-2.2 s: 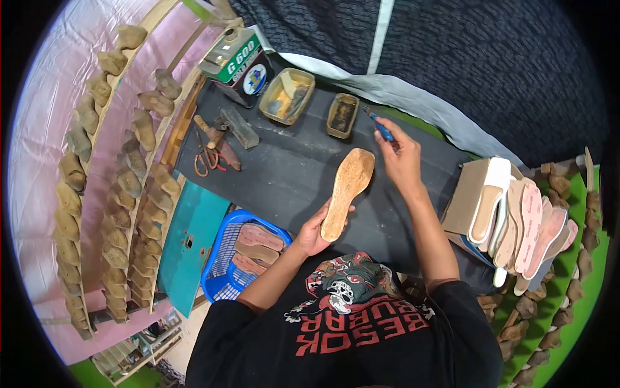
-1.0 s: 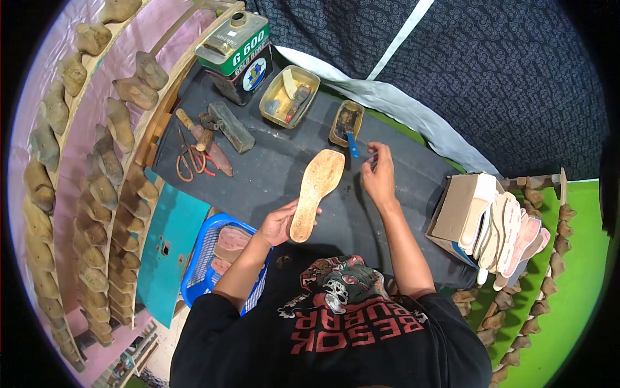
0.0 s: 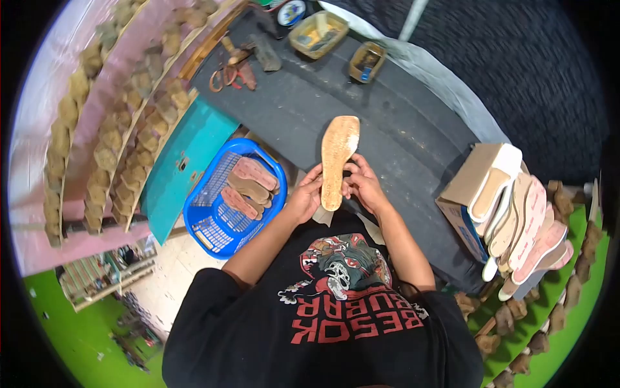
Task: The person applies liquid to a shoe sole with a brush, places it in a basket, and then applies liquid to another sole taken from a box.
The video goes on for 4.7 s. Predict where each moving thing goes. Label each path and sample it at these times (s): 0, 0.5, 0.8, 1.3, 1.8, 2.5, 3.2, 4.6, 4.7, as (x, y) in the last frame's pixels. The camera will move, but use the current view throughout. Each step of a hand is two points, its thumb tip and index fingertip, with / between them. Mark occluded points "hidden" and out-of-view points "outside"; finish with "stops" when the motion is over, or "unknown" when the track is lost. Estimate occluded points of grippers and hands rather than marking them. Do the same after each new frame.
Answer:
tan glue-coated shoe sole: (336, 160) (246, 173) (226, 197) (227, 203) (232, 198) (232, 198) hidden hidden hidden
left hand: (323, 177)/(329, 163) (248, 190)/(250, 179) (233, 213)/(229, 204) (237, 215)/(233, 210) (245, 221)/(240, 216) (295, 168)/(308, 167) (415, 171)/(420, 160) (522, 222)/(519, 219) (521, 226)/(522, 217)
right hand: (349, 178)/(346, 156) (261, 185)/(253, 175) (240, 206)/(235, 199) (233, 211)/(230, 208) (253, 202)/(249, 198) (306, 196)/(311, 168) (409, 193)/(420, 168) (516, 232)/(527, 230) (515, 230)/(526, 230)

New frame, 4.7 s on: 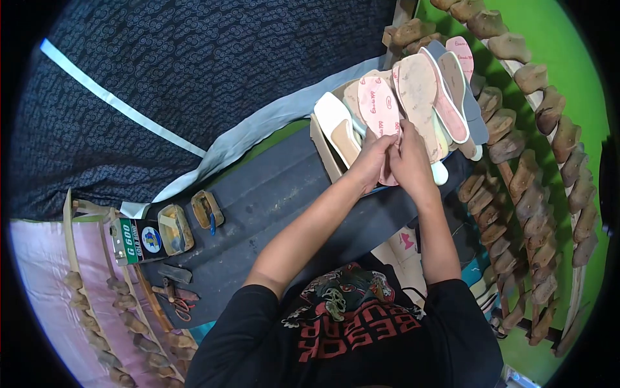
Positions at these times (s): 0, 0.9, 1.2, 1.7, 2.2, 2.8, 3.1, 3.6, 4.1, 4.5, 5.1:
blue-handled glue brush: (211, 221) (211, 221) (211, 221) (211, 221) (211, 221) (211, 221) (211, 221) (213, 223) (212, 213) (218, 200) (220, 193)
pink insole with red print: (382, 123) (304, 130) (296, 198) (314, 192) (311, 196) (289, 214) (259, 229) (259, 244) (247, 246) stops
stack of beige insoles: (356, 105) (276, 118) (276, 191) (292, 181) (314, 176) (307, 191) stops
left hand: (393, 133)/(390, 120) (301, 152)/(282, 127) (296, 203)/(280, 191) (314, 201)/(298, 187) (317, 215)/(301, 203) (286, 215)/(291, 207) (245, 227)/(267, 221) (241, 239)/(255, 230) (232, 248)/(251, 237) (237, 246)/(255, 235) (232, 247)/(250, 236)
right hand: (395, 143)/(403, 123) (307, 162)/(321, 128) (300, 210)/(306, 186) (318, 206)/(324, 182) (323, 218)/(325, 197) (304, 241)/(303, 220) (267, 246)/(265, 225) (215, 238)/(202, 224) (206, 221)/(202, 214) (211, 206)/(209, 201) (213, 195)/(215, 194)

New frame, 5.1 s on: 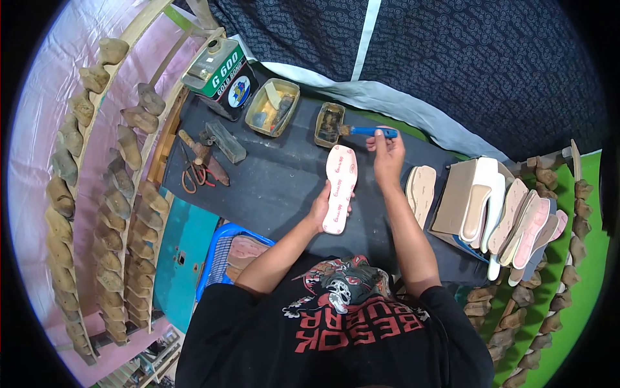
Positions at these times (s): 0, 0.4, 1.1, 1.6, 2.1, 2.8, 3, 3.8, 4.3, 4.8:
blue-handled glue brush: (368, 131) (388, 155) (395, 166) (404, 165) (397, 174) (408, 174) (393, 183) (417, 172) (344, 128) (358, 128)
pink insole with red print: (339, 189) (353, 194) (371, 202) (371, 205) (373, 206) (377, 207) (374, 205) (374, 205) (330, 199) (321, 192)
left hand: (327, 179)/(351, 186) (342, 184)/(364, 193) (362, 192)/(380, 203) (360, 195)/(380, 213) (363, 194)/(383, 209) (368, 196)/(386, 213) (365, 193)/(385, 209) (365, 194)/(386, 211) (316, 193)/(341, 205) (307, 184)/(333, 195)
right hand: (379, 131)/(377, 130) (400, 151)/(399, 152) (401, 167)/(403, 161) (410, 168)/(410, 163) (402, 179)/(402, 172) (414, 179)/(415, 173) (403, 187)/(403, 179) (423, 175)/(424, 170) (347, 133)/(349, 125) (357, 128)/(358, 124)

